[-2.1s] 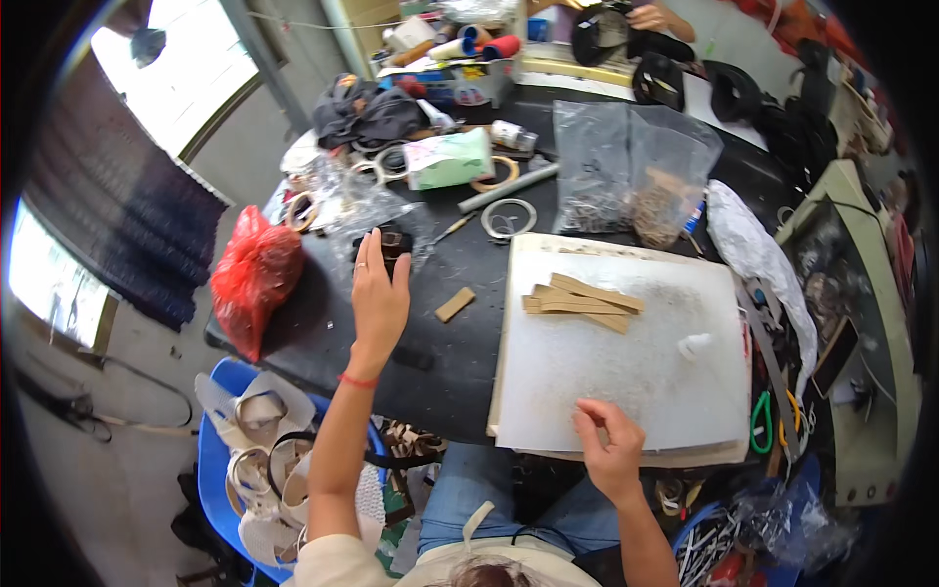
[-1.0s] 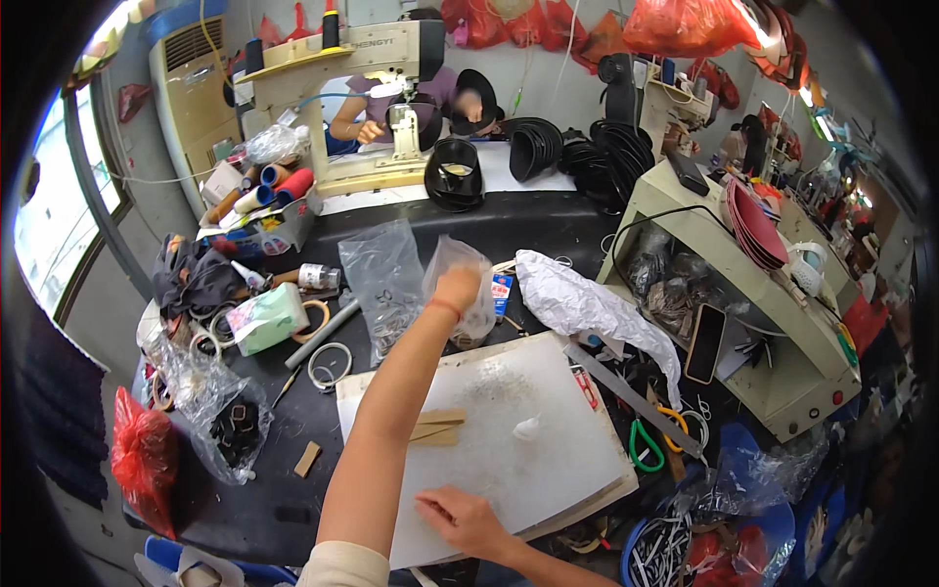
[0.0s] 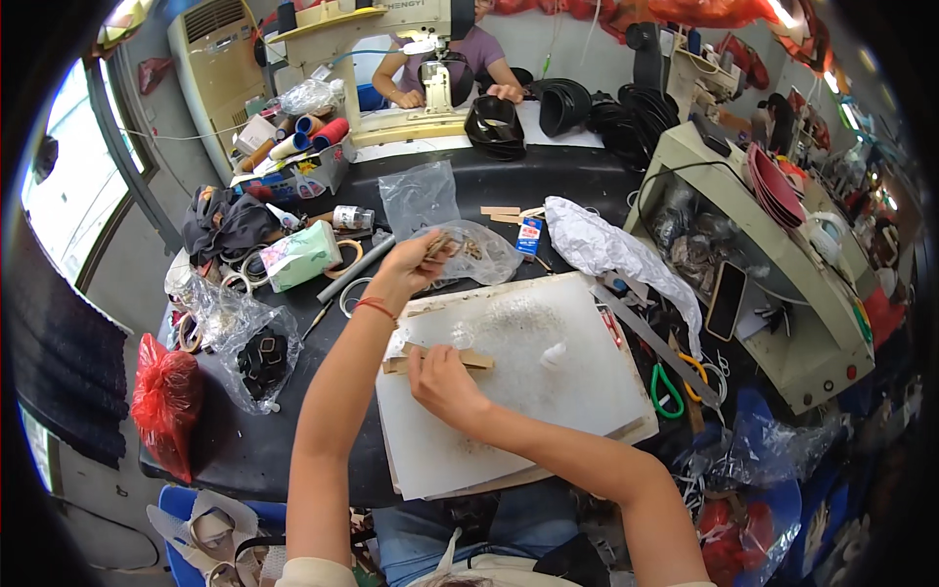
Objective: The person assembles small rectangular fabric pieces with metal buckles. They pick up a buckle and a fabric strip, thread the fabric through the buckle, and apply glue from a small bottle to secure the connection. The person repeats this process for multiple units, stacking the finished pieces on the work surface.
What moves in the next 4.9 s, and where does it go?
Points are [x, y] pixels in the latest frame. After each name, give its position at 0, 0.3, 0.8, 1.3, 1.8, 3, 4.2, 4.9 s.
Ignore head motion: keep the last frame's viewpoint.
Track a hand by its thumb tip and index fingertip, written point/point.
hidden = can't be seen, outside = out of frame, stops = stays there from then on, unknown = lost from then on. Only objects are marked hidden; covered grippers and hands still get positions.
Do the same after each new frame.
bunch of metal buckles: [437, 248] [416, 332] [436, 367] stops
tan fabric strip: [472, 360] [503, 420] [529, 405] [495, 456] [480, 450] [488, 459] [479, 459] [470, 491]
square metal buckle: hidden hidden hidden [419, 404] [466, 432] [484, 459] [477, 450] [473, 492]
left hand: [436, 227]/[447, 239] [411, 300]/[407, 307] [433, 411]/[433, 382] [424, 402]/[417, 387] [445, 431]/[455, 429] [478, 471]/[481, 450] [466, 464]/[463, 446] [456, 491]/[461, 471]
right hand: [431, 374]/[424, 348] [525, 428]/[514, 398] [552, 415]/[545, 396] [510, 461]/[507, 443] [479, 453]/[481, 442] [498, 463]/[504, 447] [490, 459]/[486, 468] [472, 501]/[484, 453]

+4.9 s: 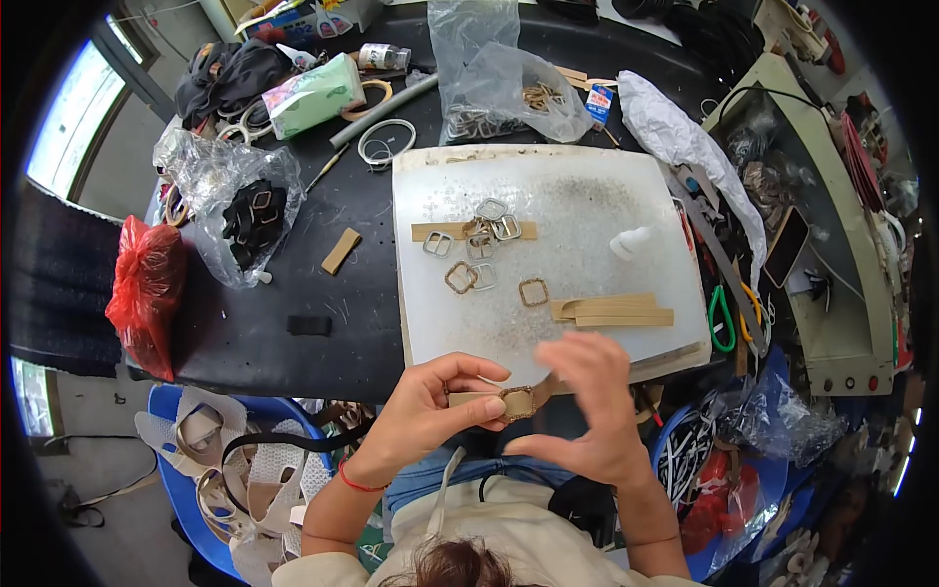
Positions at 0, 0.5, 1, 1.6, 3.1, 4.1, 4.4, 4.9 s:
tan fabric strip: [514, 401] [500, 406] [499, 359] [513, 350] stops
tan fabric strip: [607, 305] [607, 305] [607, 305] [603, 308] [528, 356] [535, 360] [522, 363] [541, 381]
square metal buckle: [516, 402] [509, 406] [500, 356] [504, 349] stops
square metal buckle: [461, 277] [461, 277] [461, 277] [464, 279] [528, 357] [529, 345] [519, 354] [534, 380]
left hand: [498, 401]/[503, 372] [484, 403]/[492, 375] [487, 367]/[482, 344] [460, 291]/[462, 266] [509, 373]/[513, 342] [507, 364]/[503, 335] [504, 370]/[504, 346] [513, 396]/[519, 360]
right hand: [520, 418]/[549, 356] [502, 429]/[508, 382] [511, 382]/[511, 342] [627, 323]/[626, 304] [529, 367]/[540, 347] [549, 350]/[539, 374] [538, 351]/[532, 378] [589, 350]/[574, 343]

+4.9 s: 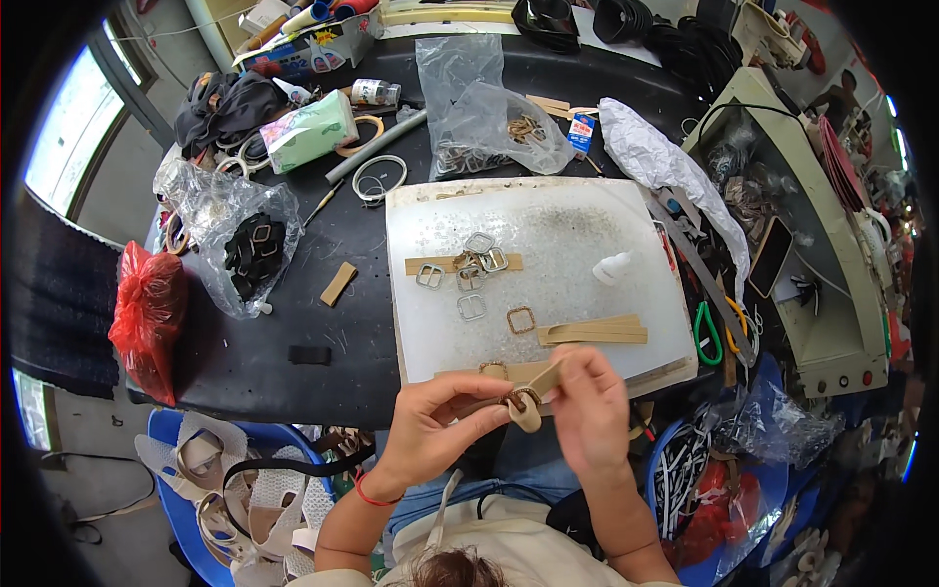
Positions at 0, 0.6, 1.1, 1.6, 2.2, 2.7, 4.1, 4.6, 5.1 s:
tan fabric strip: [528, 399] [484, 420] [477, 406] [474, 374] [474, 373] [471, 374] [511, 375] stops
tan fabric strip: [593, 327] [593, 327] [593, 327] [593, 327] [593, 327] [593, 327] [604, 304] [533, 361] [511, 354]
square metal buckle: [521, 398] [504, 422] [498, 410] [490, 380] stops
square metal buckle: [471, 307] [471, 307] [471, 307] [471, 307] [471, 307] [471, 307] [477, 329] [499, 348] [502, 352]
left hand: [503, 414]/[507, 381] [479, 429]/[484, 376] [465, 419]/[466, 375] [450, 392]/[462, 355] [454, 399]/[453, 343] [448, 399]/[434, 330] [477, 353]/[473, 331] [496, 369]/[491, 329] [496, 363]/[499, 327]
right hand: [572, 369]/[558, 363] [499, 445]/[502, 403] [499, 433]/[496, 390] [492, 402]/[491, 362] unknown

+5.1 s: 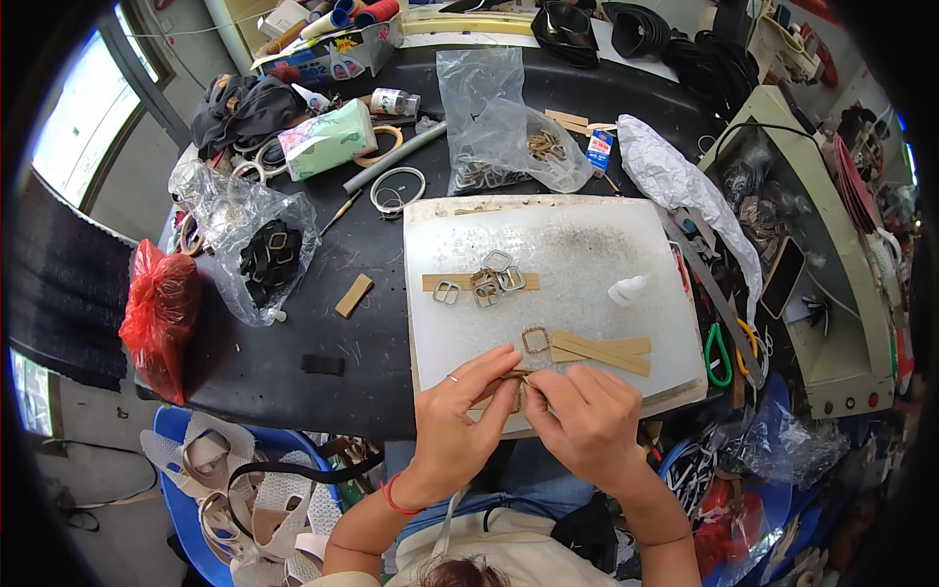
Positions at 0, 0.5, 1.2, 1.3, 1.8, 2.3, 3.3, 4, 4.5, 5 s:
tan fabric strip: [525, 374] [544, 396] [561, 393] [552, 388] [530, 393] [535, 380] [499, 409] [510, 430] [522, 406] [491, 349]
tan fabric strip: [600, 352] [600, 352] [600, 352] [600, 352] [600, 352] [600, 352] [600, 352] [600, 352] [568, 341] [596, 325]
square metal buckle: [516, 373] [527, 366] [538, 384] [534, 388] [535, 393] [526, 372] [510, 408] [515, 431] [497, 402] [480, 374]
left hand: [510, 382]/[515, 347] [509, 375]/[517, 344] [524, 399]/[533, 368] [519, 402]/[531, 369] [532, 402]/[536, 369] [510, 389]/[508, 357] [492, 414]/[505, 392] [508, 440]/[517, 415] [499, 420]/[517, 391] [472, 355]/[481, 320]
right hand: [535, 386]/[543, 389] [540, 386]/[541, 380] [546, 389]/[559, 378] [551, 397]/[562, 380] [544, 408]/[548, 378] [562, 381]/[552, 377] [597, 379]/[615, 354] [530, 427]/[531, 423] [572, 366]/[578, 348] [608, 344]/[611, 324]

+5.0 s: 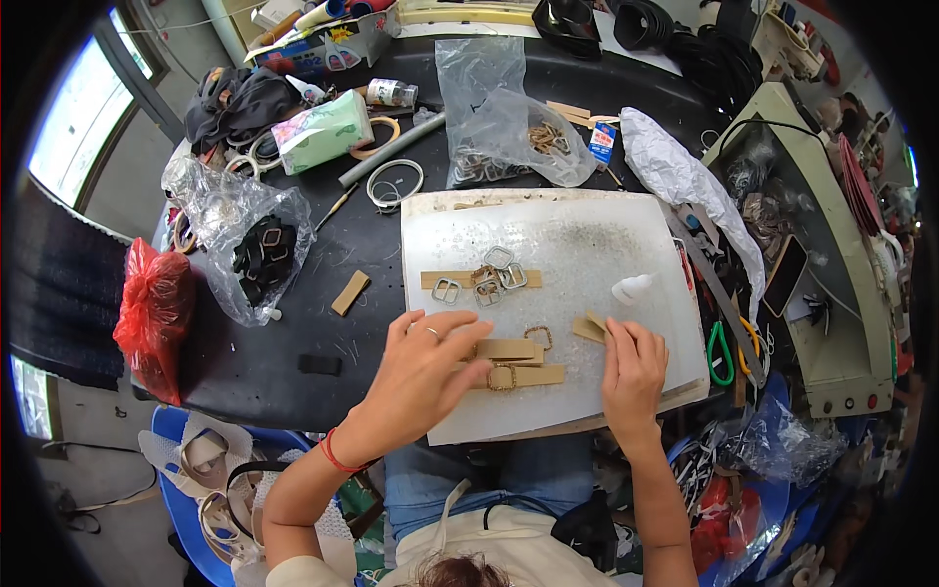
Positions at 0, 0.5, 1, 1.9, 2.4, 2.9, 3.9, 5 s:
tan fabric strip: [491, 349] [472, 350] stops
tan fabric strip: [599, 324] [539, 383] [521, 382] [547, 382] [550, 373] [517, 401] [494, 439] [496, 379]
square metal buckle: [480, 376] [464, 348] stops
square metal buckle: [446, 291] [448, 303] [507, 362] [507, 383] [517, 388] [506, 378] [513, 438] [480, 373]
left hand: [472, 356]/[480, 320] [437, 315]/[439, 292] [500, 373]/[503, 341] [504, 401]/[499, 371] [510, 413]/[497, 383] [495, 394]/[484, 375] [487, 435]/[489, 406] [478, 306]/[488, 286]
right hand: [610, 342]/[613, 322] [557, 396]/[550, 375] [530, 390]/[538, 379] [589, 378]/[629, 325] [595, 339]/[574, 355] [544, 390]/[534, 410] [507, 458]/[512, 412] [612, 349]/[616, 325]

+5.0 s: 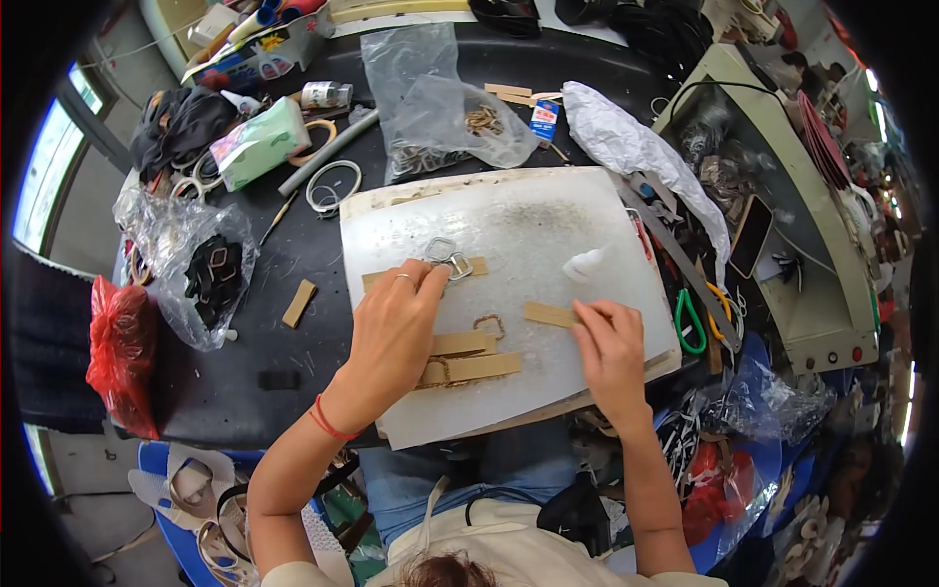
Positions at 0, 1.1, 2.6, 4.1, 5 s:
tan fabric strip: [560, 317] [491, 381] [516, 408] [497, 424] [448, 434]
square metal buckle: hidden [471, 357] [486, 419] [488, 411] [474, 429]
left hand: [431, 300]/[439, 278] [463, 370]/[456, 343] [490, 431]/[479, 345] [492, 424]/[481, 336] [454, 439]/[466, 424]
right hand: [578, 330]/[578, 305] [506, 389]/[504, 386] [499, 414]/[498, 388] [494, 382]/[501, 389] [475, 451]/[459, 405]

